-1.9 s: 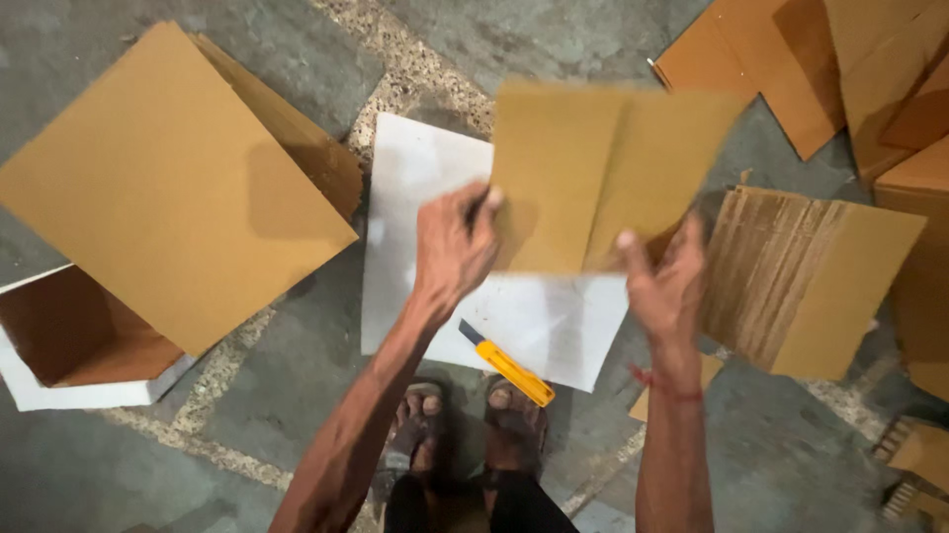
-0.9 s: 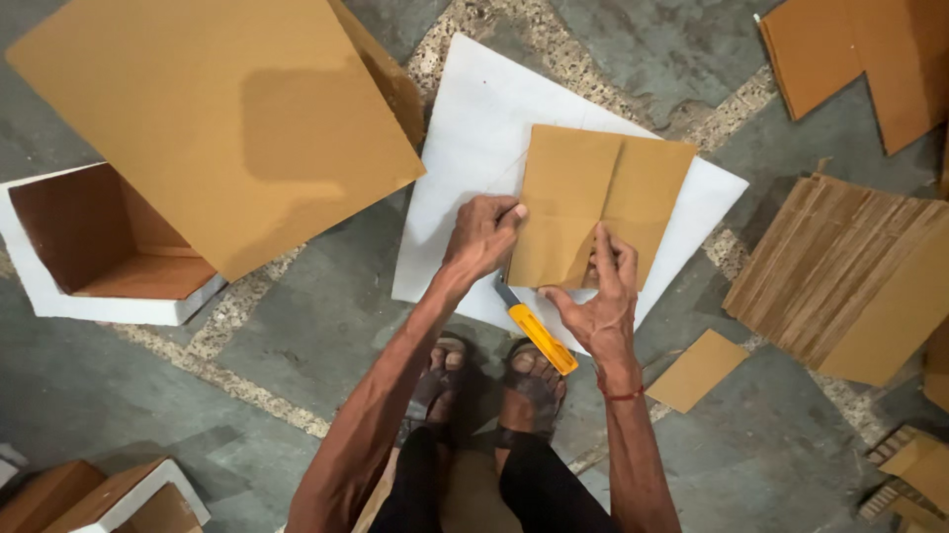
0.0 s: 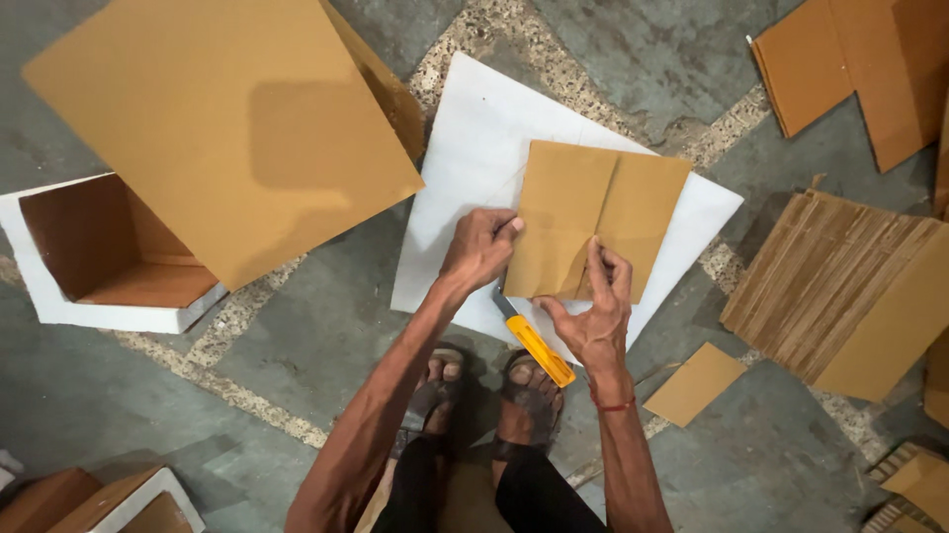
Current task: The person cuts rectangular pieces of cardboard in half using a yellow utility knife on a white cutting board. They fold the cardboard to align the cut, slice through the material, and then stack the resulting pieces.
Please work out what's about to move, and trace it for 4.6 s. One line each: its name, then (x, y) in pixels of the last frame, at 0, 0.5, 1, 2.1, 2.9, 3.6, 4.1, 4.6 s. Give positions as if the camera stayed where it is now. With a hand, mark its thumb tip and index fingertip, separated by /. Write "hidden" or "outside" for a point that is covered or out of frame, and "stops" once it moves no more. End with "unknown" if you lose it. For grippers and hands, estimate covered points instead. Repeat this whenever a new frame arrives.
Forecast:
left hand: (517, 221)/(518, 228) (520, 223)/(515, 235) (523, 235)/(518, 201) (531, 240)/(525, 155) (539, 252)/(541, 150) (532, 239)/(542, 149) (529, 241)/(540, 151) (550, 224)/(557, 164)
right hand: (538, 301)/(593, 239) (534, 303)/(589, 237) (536, 302)/(568, 240) stops

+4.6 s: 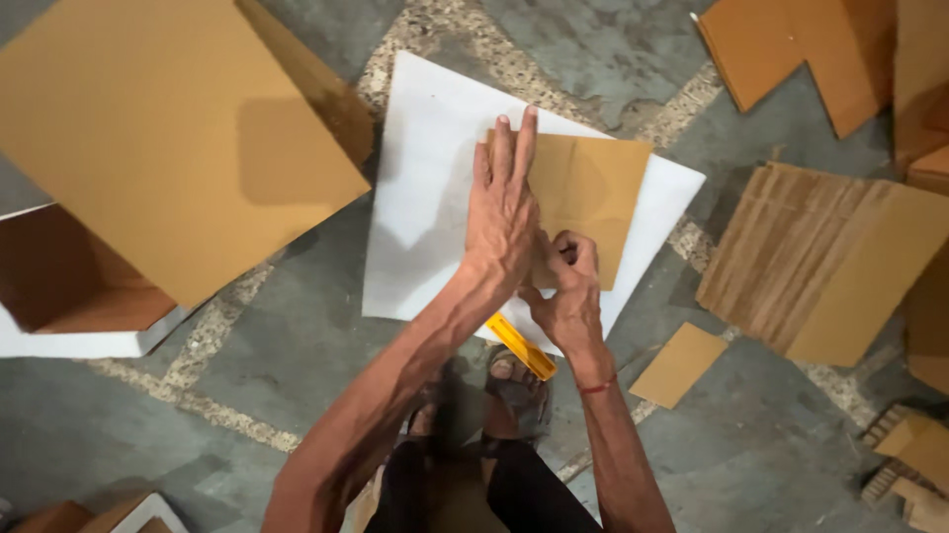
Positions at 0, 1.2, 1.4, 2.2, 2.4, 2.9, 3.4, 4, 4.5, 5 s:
yellow utility knife: (520, 345) (582, 345) (591, 322) (562, 277) (580, 273) (578, 196) (570, 185) (574, 166) (571, 200) (561, 248)
left hand: (515, 217)/(515, 157) (508, 212)/(539, 139) (509, 232)/(543, 142) (512, 234)/(559, 135) (511, 271)/(552, 148) (519, 246)/(551, 139) (513, 256)/(555, 134) (512, 258)/(558, 130) (515, 251)/(558, 133) (520, 258)/(556, 134)
right hand: (519, 292)/(535, 229) (555, 352)/(566, 339) (550, 319)/(574, 314) (537, 286)/(565, 279) (553, 288)/(581, 253) (572, 221)/(601, 180) (563, 199)/(576, 195) (565, 180)/(580, 178) (563, 214)/(578, 215) (554, 262)/(566, 265)

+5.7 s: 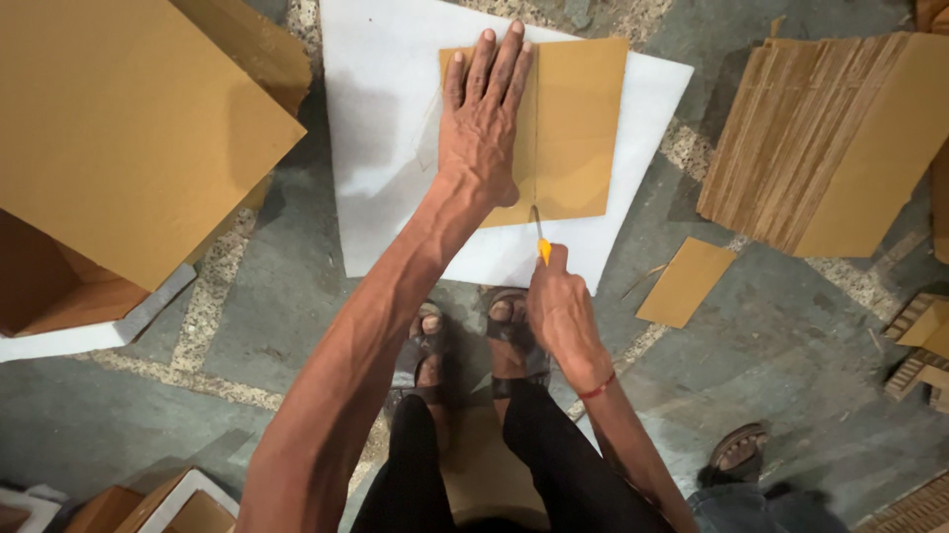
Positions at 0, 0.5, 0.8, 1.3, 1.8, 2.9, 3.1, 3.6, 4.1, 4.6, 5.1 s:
yellow utility knife: (544, 249) (559, 261) (570, 133) (547, 93) (547, 89) (566, 259) (572, 131) (546, 83) (545, 119) (540, 246) (534, 261)
left hand: (497, 180)/(520, 43) (501, 182)/(525, 40) (508, 186)/(529, 46) (504, 162)/(524, 38) (509, 167)/(525, 42) (505, 180)/(522, 37) (508, 183)/(525, 45) (504, 176)/(524, 37) (500, 166)/(523, 34) (503, 181)/(518, 35) (498, 180)/(516, 40)
right hand: (537, 268)/(549, 261) (552, 278)/(562, 269) (558, 148)/(569, 141) (538, 108)/(552, 101) (540, 106)/(553, 102) (560, 269)/(573, 260) (562, 144)/(572, 130) (536, 99)/(551, 97) (538, 136)/(552, 130) (533, 258)/(544, 255) (529, 272)/(541, 263)

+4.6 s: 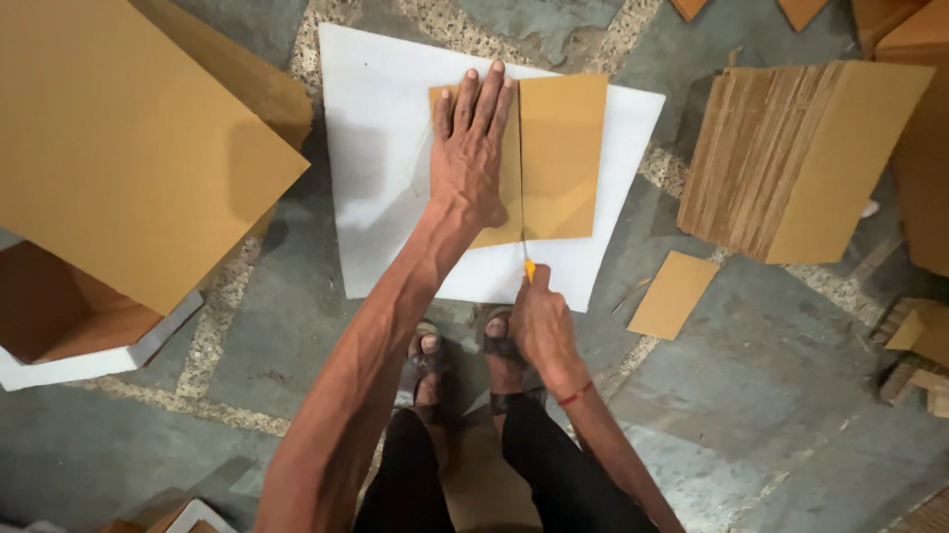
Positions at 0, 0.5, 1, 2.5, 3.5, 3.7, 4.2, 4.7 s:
yellow utility knife: (529, 268) (524, 282) (565, 293) (644, 189) stops
tan cardboard sheets: (560, 158) (560, 158) (560, 158) (584, 176) (847, 197) stops
left hand: (493, 208)/(502, 76) (488, 207)/(501, 81) (491, 211)/(503, 80) (492, 212)/(511, 86) (500, 221)/(504, 85) (499, 212)/(505, 85) (463, 206)/(424, 149) (451, 198)/(446, 165)
right hand: (523, 280)/(533, 277) (520, 294)/(531, 284) (556, 295)/(563, 285) (583, 209)/(610, 173) (536, 234)/(544, 206) (524, 196)/(538, 169) (511, 196)/(529, 174) (514, 197)/(527, 169)

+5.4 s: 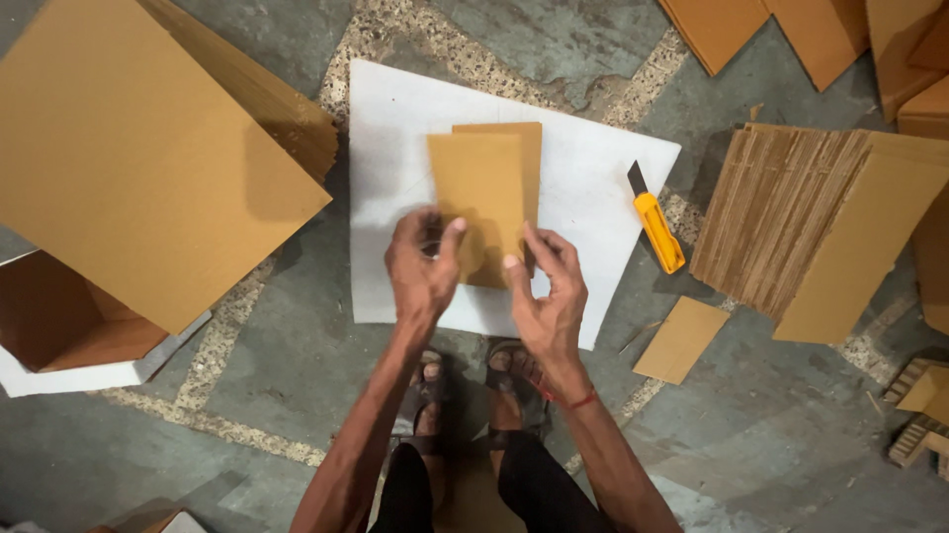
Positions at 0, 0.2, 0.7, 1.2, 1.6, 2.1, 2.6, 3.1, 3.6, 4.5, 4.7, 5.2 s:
narrow cardboard template piece: (477, 209) (447, 227) (453, 235) (464, 235) (456, 238) (453, 258) stops
cut cardboard half: (526, 163) (526, 163) (523, 224) outside hidden hidden hidden hidden hidden hidden hidden hidden
bunch of square cardboard sheets: (145, 163) (145, 163) (145, 163) (145, 163) (145, 163) (145, 163) (144, 162) (136, 172) (143, 185) (491, 281) (489, 286) (503, 348)
left hand: (456, 227)/(446, 219) (419, 219)/(432, 230) (422, 220)/(437, 231) (425, 214)/(445, 222) (421, 223)/(430, 237) (389, 296)/(376, 281) (80, 299)/(47, 258) (102, 311)/(53, 272) (119, 327)/(53, 308) (395, 314)/(385, 271) (409, 310)/(385, 281) (393, 326)/(428, 311)
right hand: (514, 261)/(527, 228) (525, 239)/(536, 209) (560, 236)/(557, 217) outside (627, 304)/(641, 281) (512, 260)/(546, 215) (259, 222)/(257, 146) (246, 230)/(242, 163) (269, 265)/(259, 197) (521, 267)/(532, 252) (517, 275)/(526, 269) (550, 349)/(547, 333)

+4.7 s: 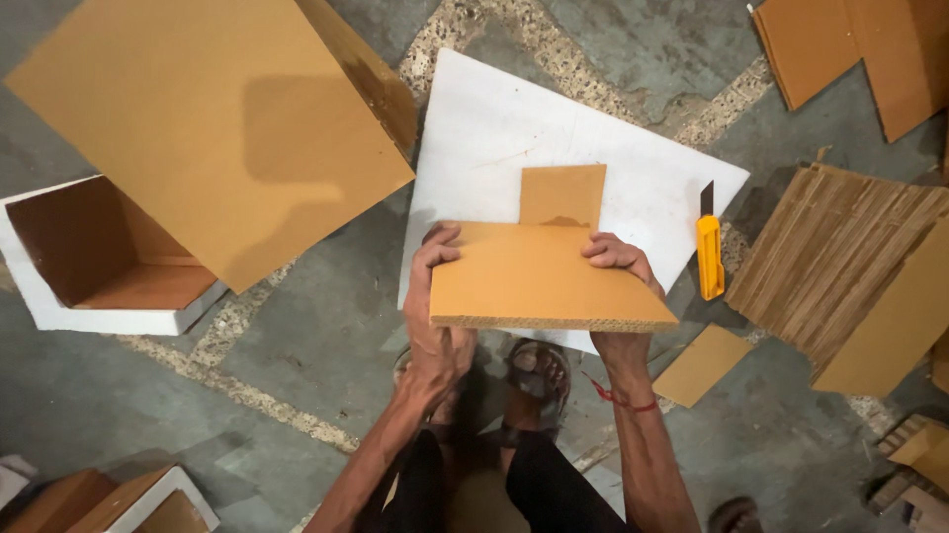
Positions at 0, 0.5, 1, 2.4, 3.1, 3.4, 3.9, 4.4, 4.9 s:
bunch of square cardboard sheets: (541, 277) (549, 340) (558, 299) (588, 278) outside outside outside (628, 200) (516, 214)
left hand: (480, 286)/(454, 254) (456, 300)/(483, 291) (492, 305)/(494, 258) (472, 233)/(496, 193) (501, 245)/(514, 233) (502, 244)/(515, 235) (501, 243)/(516, 233) (505, 254)/(521, 214) (437, 251)/(445, 224)
right hand: (585, 270)/(593, 264) (624, 347)/(618, 331) (612, 315)/(645, 251) (625, 290)/(646, 231) outside outside outside (655, 218)/(712, 124) (593, 268)/(627, 239)

